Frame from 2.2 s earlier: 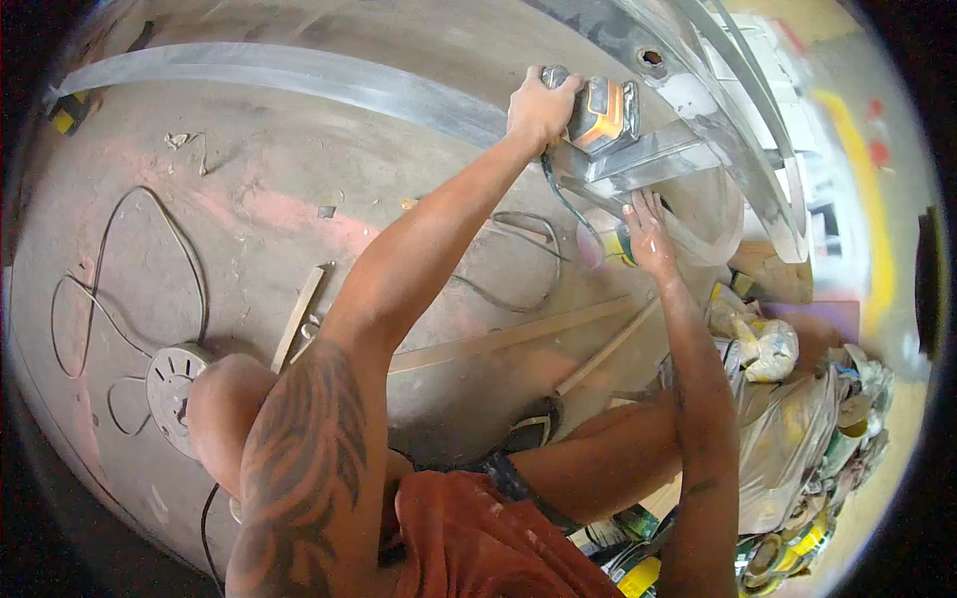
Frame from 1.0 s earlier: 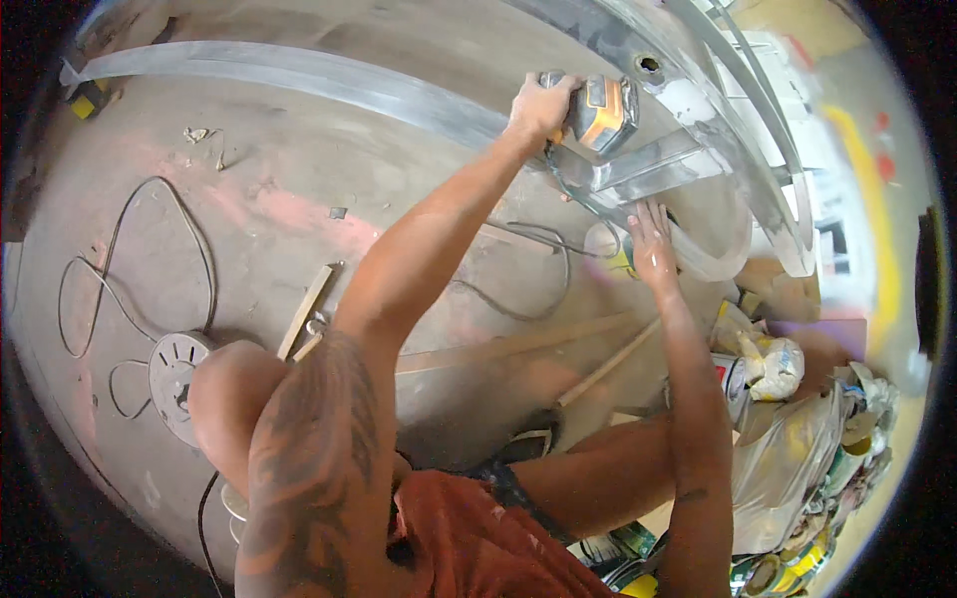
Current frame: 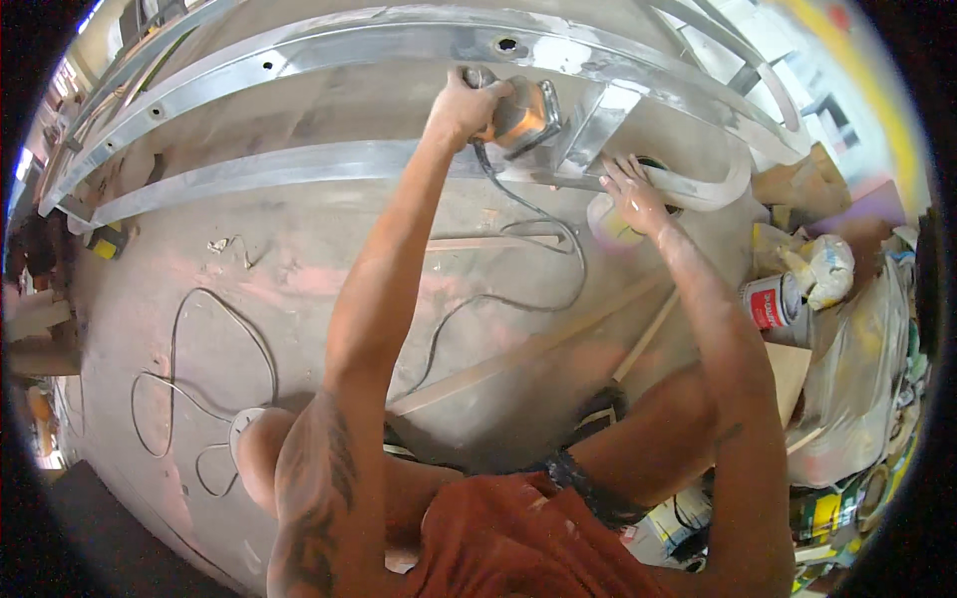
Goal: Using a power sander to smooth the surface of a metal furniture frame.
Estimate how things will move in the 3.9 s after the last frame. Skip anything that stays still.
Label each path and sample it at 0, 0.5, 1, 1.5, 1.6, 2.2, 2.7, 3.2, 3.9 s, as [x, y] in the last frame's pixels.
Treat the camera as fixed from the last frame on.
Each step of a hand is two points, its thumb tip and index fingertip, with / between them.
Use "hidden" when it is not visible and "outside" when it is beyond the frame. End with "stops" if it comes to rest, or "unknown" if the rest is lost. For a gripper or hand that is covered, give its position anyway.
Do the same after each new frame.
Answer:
orange and gray power sander: [516, 112] [525, 142] [499, 130] [512, 116] [501, 120] [519, 116] [517, 113] [500, 114] [465, 128]
left hand: [511, 83]/[474, 73] [539, 115]/[512, 81] [504, 76]/[516, 88] [330, 66]/[358, 16] [320, 42]/outside [337, 68]/[308, 18] stops
right hand: [603, 177]/[605, 153] [539, 144]/[543, 152] [481, 104]/[505, 74] [503, 104]/[510, 83] [490, 110]/[493, 86] [510, 108]/[515, 61] [515, 109]/[521, 67] [500, 109]/[491, 66] [473, 125]/[455, 72]

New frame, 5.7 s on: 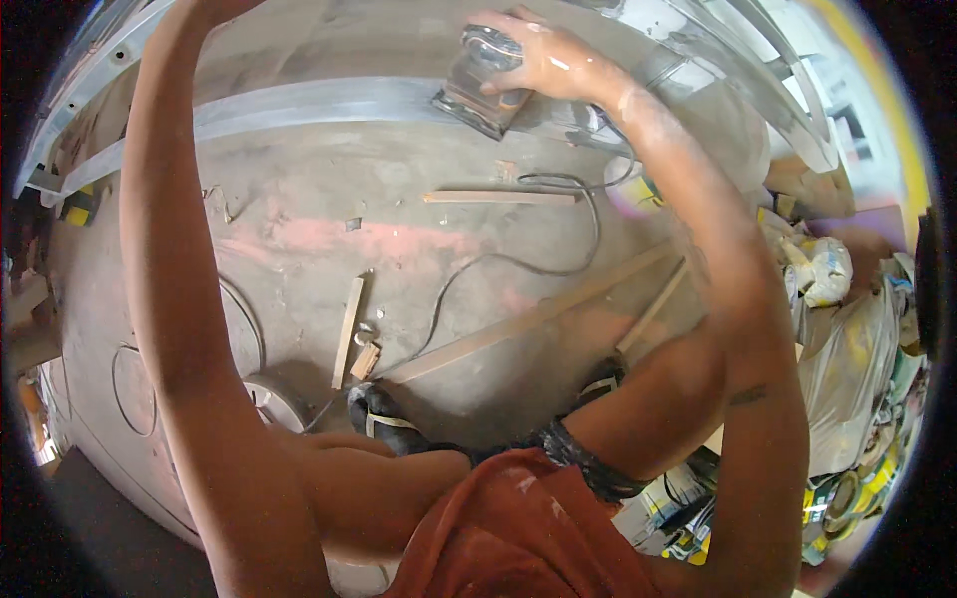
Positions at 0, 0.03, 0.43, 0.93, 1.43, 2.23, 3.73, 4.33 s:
orange and gray power sander: [483, 82] [491, 82] [535, 63] [547, 54] [538, 49] [530, 72] [560, 111] [555, 122]
right hand: [489, 81]/[465, 15] [494, 86]/[468, 20] [524, 53]/[531, 2] [535, 42]/[548, 19] [531, 41]/[547, 13] [526, 64]/[528, 4] [585, 112]/[558, 51] [570, 122]/[563, 58]

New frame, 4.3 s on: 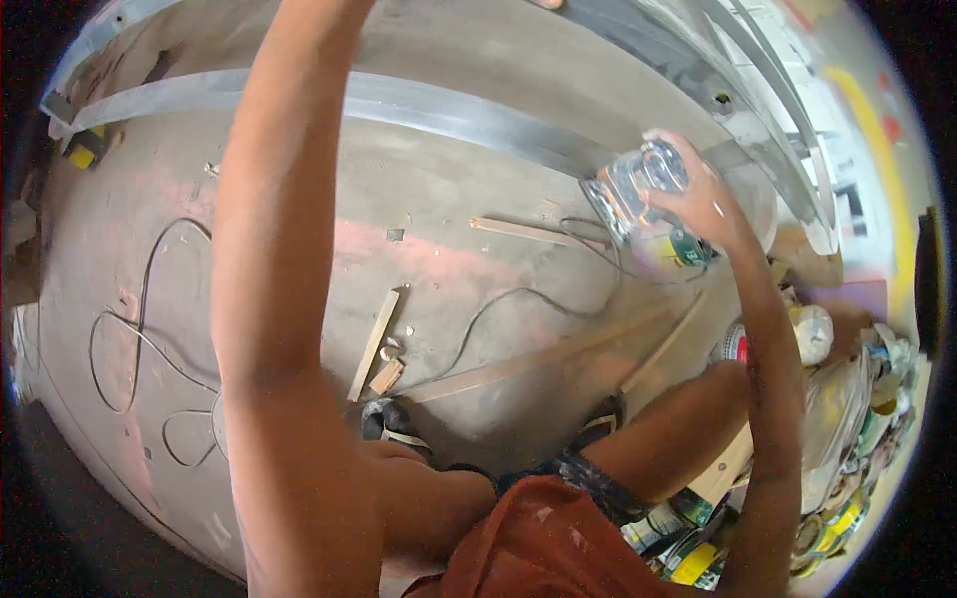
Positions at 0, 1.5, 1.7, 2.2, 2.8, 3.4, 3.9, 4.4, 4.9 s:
orange and gray power sander: [636, 187] [626, 144] [629, 144] [633, 146] [628, 140] [613, 145] [608, 121] [635, 137] [629, 129]
left hand: [546, 12]/outside outside outside outside outside outside outside outside outside
right hand: [650, 191]/[655, 130] [632, 123]/[655, 85] [636, 126]/[659, 86] [642, 131]/[671, 93] [636, 124]/[665, 87] [619, 125]/[640, 83] [605, 101]/[615, 64] [636, 119]/[654, 80] [631, 111]/[652, 79]

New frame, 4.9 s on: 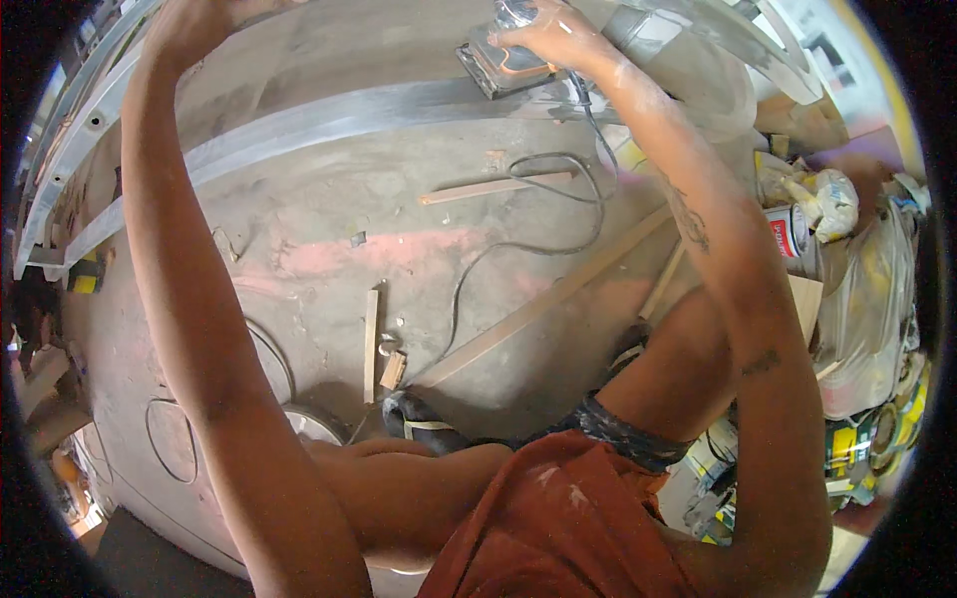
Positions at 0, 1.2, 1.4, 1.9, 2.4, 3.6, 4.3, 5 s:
orange and gray power sander: [505, 52] [489, 74] [512, 68] [492, 62] [502, 64] [381, 115] [505, 92] [420, 101]
right hand: [493, 34]/outside [472, 59]/[479, 3] [499, 53]/[506, 0] [480, 50]/outside [491, 49]/outside [384, 141]/[355, 93] [499, 89]/[526, 32] [409, 85]/[407, 29]

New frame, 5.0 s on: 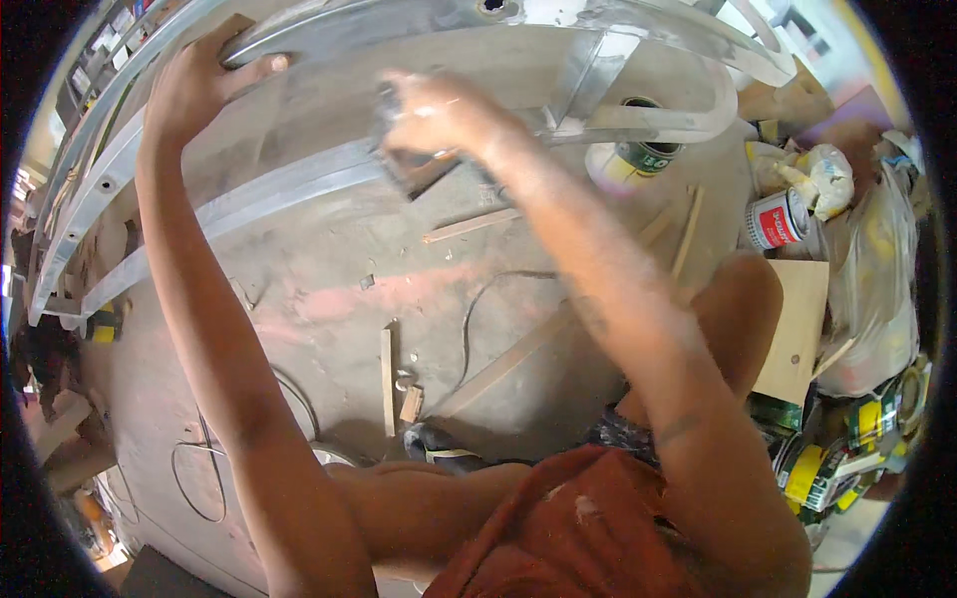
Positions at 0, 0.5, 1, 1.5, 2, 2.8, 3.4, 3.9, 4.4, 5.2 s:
orange and gray power sander: [410, 147] [471, 95] [293, 158] [282, 178] [284, 179] [340, 141] [553, 232] [678, 256] [689, 246] [681, 245]
round extension cord reel: [338, 456] [338, 456] [338, 456] [338, 456] [338, 456] [338, 456] [338, 456] [338, 456] [338, 456] [330, 487]
left hand: [288, 62]/[253, 31] [287, 61]/[250, 24] [301, 55]/[255, 33] [294, 55]/[248, 40] [301, 53]/[257, 27] [385, 43]/[326, 7] [383, 38]/[326, 9] [360, 43]/[315, 14] [236, 71]/[209, 39] [337, 497]/[340, 513]
right hand: [397, 133]/[389, 79] [457, 81]/[457, 52] [264, 145]/[257, 108] [275, 177]/[245, 144] [280, 177]/[256, 142] [325, 133]/[321, 98] [560, 233]/[539, 167] [678, 255]/[669, 207] [695, 250]/[682, 198] [700, 243]/[672, 196]

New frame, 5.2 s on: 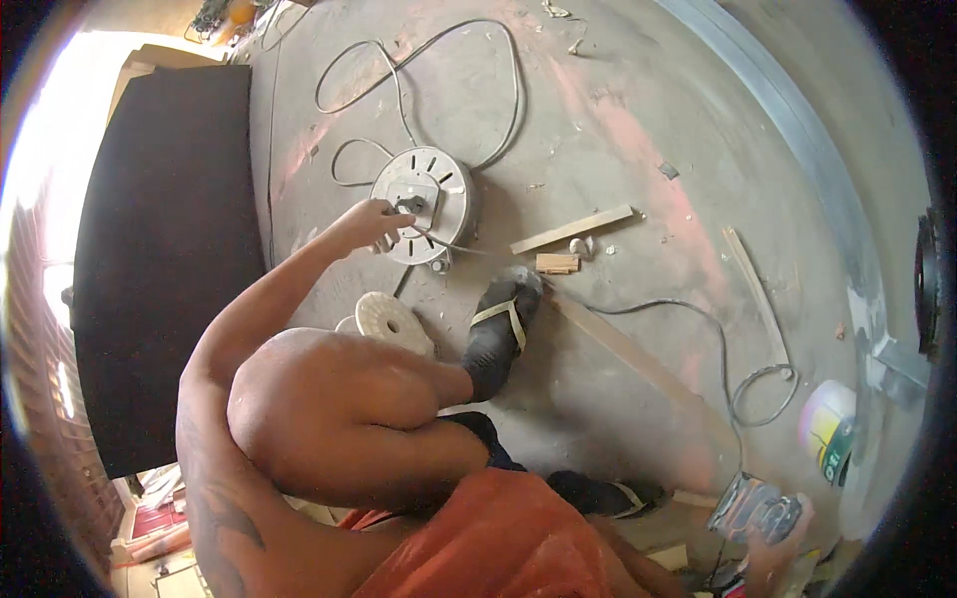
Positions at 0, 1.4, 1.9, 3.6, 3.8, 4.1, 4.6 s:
orange and gray power sander: [755, 513] [762, 488] [815, 516] hidden hidden hidden hidden
round extension cord reel: [420, 205] [379, 193] [379, 193] hidden hidden hidden hidden
left hand: [412, 215]/[394, 223] [461, 127]/[458, 134] [315, 109]/[326, 131] unknown
right hand: [754, 533]/[801, 492] [758, 545]/[818, 504] [810, 540]/[870, 476] unknown

